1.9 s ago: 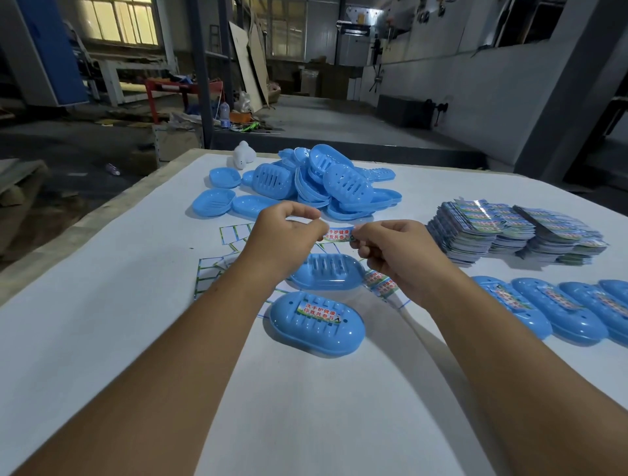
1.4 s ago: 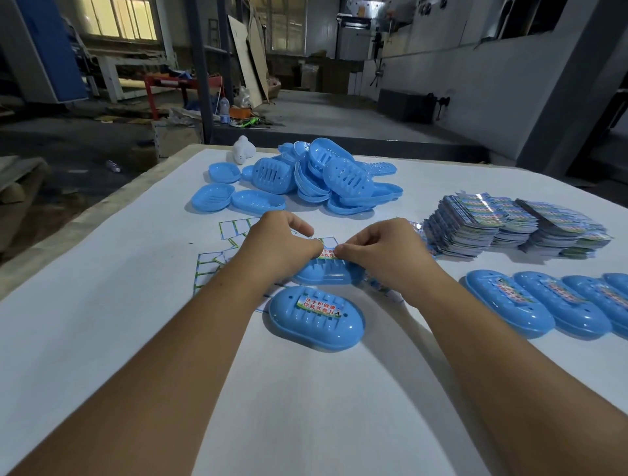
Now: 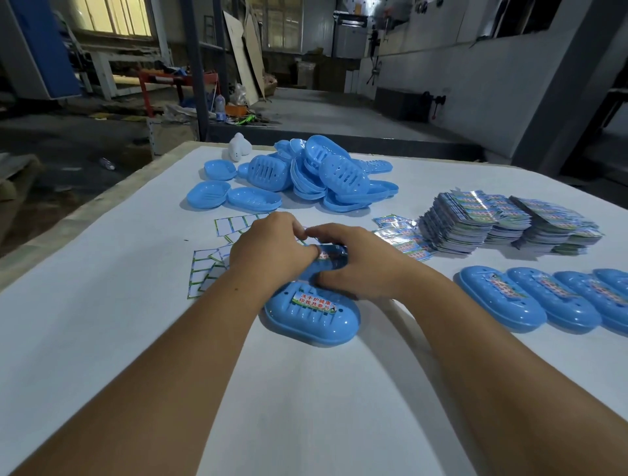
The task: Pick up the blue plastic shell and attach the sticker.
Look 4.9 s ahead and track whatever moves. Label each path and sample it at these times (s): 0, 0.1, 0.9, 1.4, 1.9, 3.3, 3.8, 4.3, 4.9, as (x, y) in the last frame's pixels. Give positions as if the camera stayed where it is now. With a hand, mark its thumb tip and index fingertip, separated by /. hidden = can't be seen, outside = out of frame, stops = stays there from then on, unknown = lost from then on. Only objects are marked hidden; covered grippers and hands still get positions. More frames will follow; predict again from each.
blue plastic shell: (324, 261) (323, 261) (478, 293) (488, 281) (524, 290) stops
blue plastic shell: (312, 312) (312, 312) (312, 312) (312, 312) (334, 313) hidden hidden hidden hidden
blue plastic shell: (254, 199) (254, 199) (254, 199) (254, 199) (254, 199) (254, 199) (257, 193) (329, 202) (362, 228)
sticker backing sheet: (386, 276) (386, 276) (386, 276) (386, 276) (386, 276) (386, 276) (386, 276) (386, 276) (367, 281)
colorful label sticker: (329, 253) (328, 253) hidden hidden (522, 281) stops
left hand: (319, 244)/(305, 234) (314, 237)/(304, 230) (312, 227)/(306, 231) (328, 240)/(320, 246) (323, 215)/(327, 223) (312, 220)/(301, 233) (264, 198)/(257, 200) (292, 198)/(303, 205) (370, 290)/(361, 297)
right hand: (314, 276)/(302, 234) (310, 280)/(307, 236) (423, 282)/(444, 268) (458, 275)/(469, 256) (314, 334)/(319, 273) (392, 242)/(396, 224) (349, 230)/(345, 224) (323, 234)/(337, 188) (356, 248)/(371, 229)

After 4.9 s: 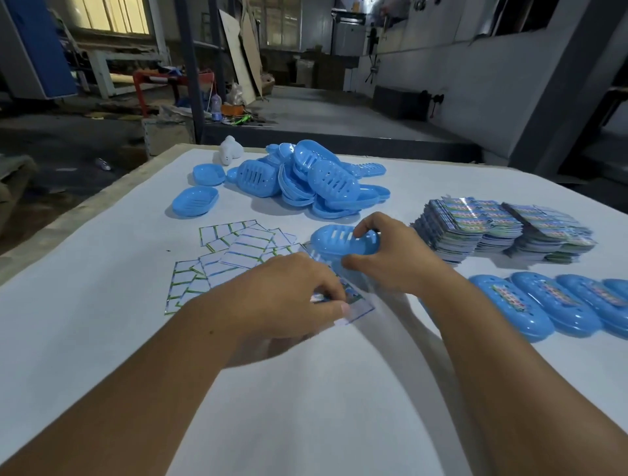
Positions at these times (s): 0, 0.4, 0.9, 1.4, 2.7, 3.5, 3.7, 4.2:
blue plastic shell: (343, 241) (335, 255) (336, 264) stops
sticker backing sheet: (348, 297) (331, 315) (330, 314) (322, 282) (313, 232) (320, 239) (321, 240) (320, 230)
left hand: (351, 306)/(344, 311) (312, 265)/(320, 265) (294, 254)/(301, 255) (305, 227)/(307, 252) (317, 214)/(305, 227) (318, 221)/(321, 234) (315, 224)/(320, 238) (301, 217)/(308, 225)
right hand: (341, 259)/(357, 239) (327, 271)/(338, 253) (313, 338)/(306, 270) (318, 306)/(309, 234) (331, 219)/(325, 240) (328, 227)/(321, 244) (326, 229)/(320, 245) (347, 222)/(344, 244)

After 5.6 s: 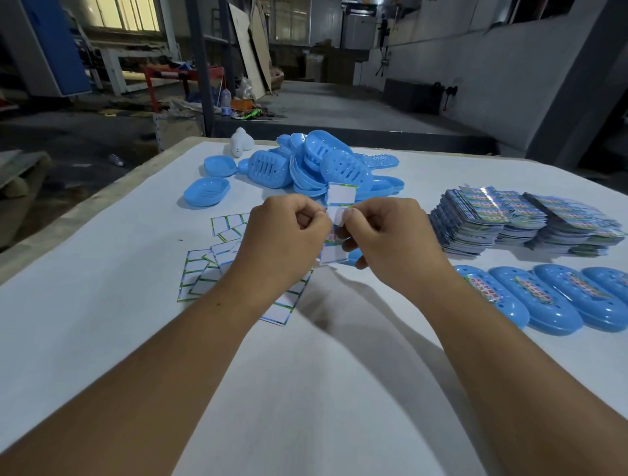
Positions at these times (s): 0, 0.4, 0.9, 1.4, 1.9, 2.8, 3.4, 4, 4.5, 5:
sticker backing sheet: (337, 224) (323, 226) (325, 228) (326, 233) (324, 253) (345, 294) stops
colorful label sticker: (338, 216) (337, 218) (339, 219) (363, 225) (378, 226) (347, 233) (351, 223) (353, 238) (350, 241) (355, 235)
colorful label sticker: hidden (326, 235) (331, 238) (332, 243) (328, 261) (345, 298) stops
left hand: (322, 213)/(326, 226) (295, 206)/(302, 220) (323, 217)/(305, 247) (321, 219)/(314, 243) (317, 239)/(297, 250) (345, 226)/(343, 237) (337, 212)/(333, 228) (340, 229)/(330, 237) (345, 227)/(328, 232) (330, 218)/(319, 217)
right hand: (354, 213)/(342, 235) (363, 220)/(351, 241) (359, 219)/(349, 239) (374, 218)/(368, 239) (403, 219)/(399, 236) (350, 229)/(352, 250) (367, 219)/(370, 240) (362, 234)/(382, 250) (353, 232)/(375, 246) (342, 236)/(351, 215)

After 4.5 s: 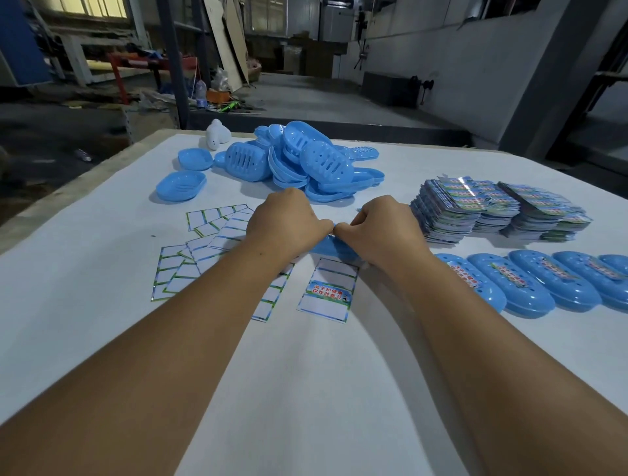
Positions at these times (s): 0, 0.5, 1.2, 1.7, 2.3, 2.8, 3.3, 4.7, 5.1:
blue plastic shell: (332, 244) (332, 239) (393, 271) (450, 289) (466, 286) (518, 278) stops
blue plastic shell: (306, 137) (306, 137) (306, 137) (306, 137) (306, 137) (306, 137) (306, 137) (340, 210) (337, 237)
colorful label sticker: (332, 233) (337, 226) hidden hidden hidden (514, 269) stops
left hand: (327, 219)/(310, 224) (311, 210)/(300, 209) (332, 277)/(328, 261) (333, 275)/(321, 259) (332, 272)/(320, 260) (278, 182)/(287, 172) (285, 172)/(285, 176) (293, 208)/(307, 218) (345, 289)/(347, 277)
right hand: (335, 224)/(357, 238) (323, 228)/(333, 207) (363, 265)/(382, 248) (407, 283)/(422, 260) (413, 265)/(412, 244) (353, 240)/(352, 239) (346, 237)/(346, 234) (332, 230)/(348, 188) (339, 256)/(347, 229)

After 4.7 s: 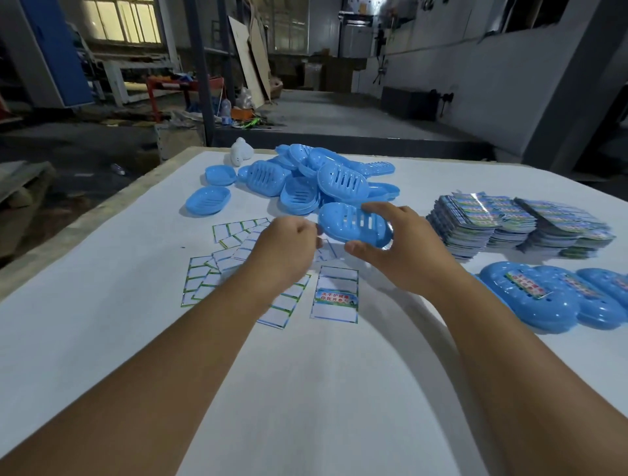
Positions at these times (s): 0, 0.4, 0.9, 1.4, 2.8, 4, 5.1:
blue plastic shell: (354, 225) (351, 251) (349, 259) stops
sticker backing sheet: (337, 293) (337, 293) (349, 314) (348, 244) (340, 231) (318, 238) (340, 302)
colorful label sticker: (336, 297) (337, 307) (339, 319) (347, 252) (344, 241) (379, 235) (347, 233)
left hand: (310, 223)/(323, 232) (358, 300)/(360, 289) (311, 260)/(322, 262) (321, 215)/(329, 231) (338, 230)/(344, 239) (296, 223)/(291, 246) (350, 238)/(349, 253)
right hand: (347, 244)/(363, 204) (353, 269)/(361, 242) (337, 327)/(338, 272) (350, 251)/(366, 188) (351, 232)/(343, 245) (399, 230)/(391, 249) (349, 232)/(353, 255)

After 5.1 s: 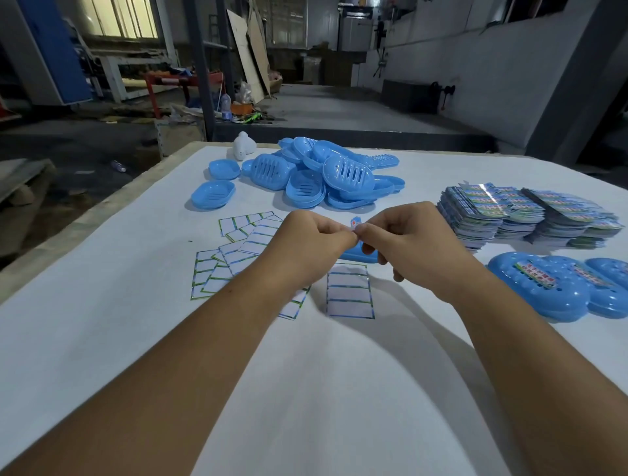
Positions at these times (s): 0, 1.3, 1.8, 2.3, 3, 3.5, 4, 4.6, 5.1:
blue plastic shell: (359, 251) (359, 247) (359, 248) (361, 250) (363, 234) (427, 295) (477, 295) hidden hidden
colorful label sticker: (355, 225) (356, 234) (358, 237) (361, 234) (365, 230) hidden hidden hidden hidden
left hand: (359, 229)/(358, 244) (345, 225)/(328, 234) (343, 229)/(326, 236) (354, 226)/(335, 233) (367, 273)/(358, 276) (354, 269)/(348, 274) (354, 270)/(350, 275) (354, 262)/(347, 268) (297, 202)/(303, 189)
right hand: (358, 223)/(361, 246) (367, 231)/(384, 246) (368, 234)/(384, 244) (360, 227)/(385, 241) (345, 241)/(357, 211) (383, 279)/(407, 268) (430, 281)/(441, 255) (371, 250)/(372, 240) (363, 237)/(356, 236)

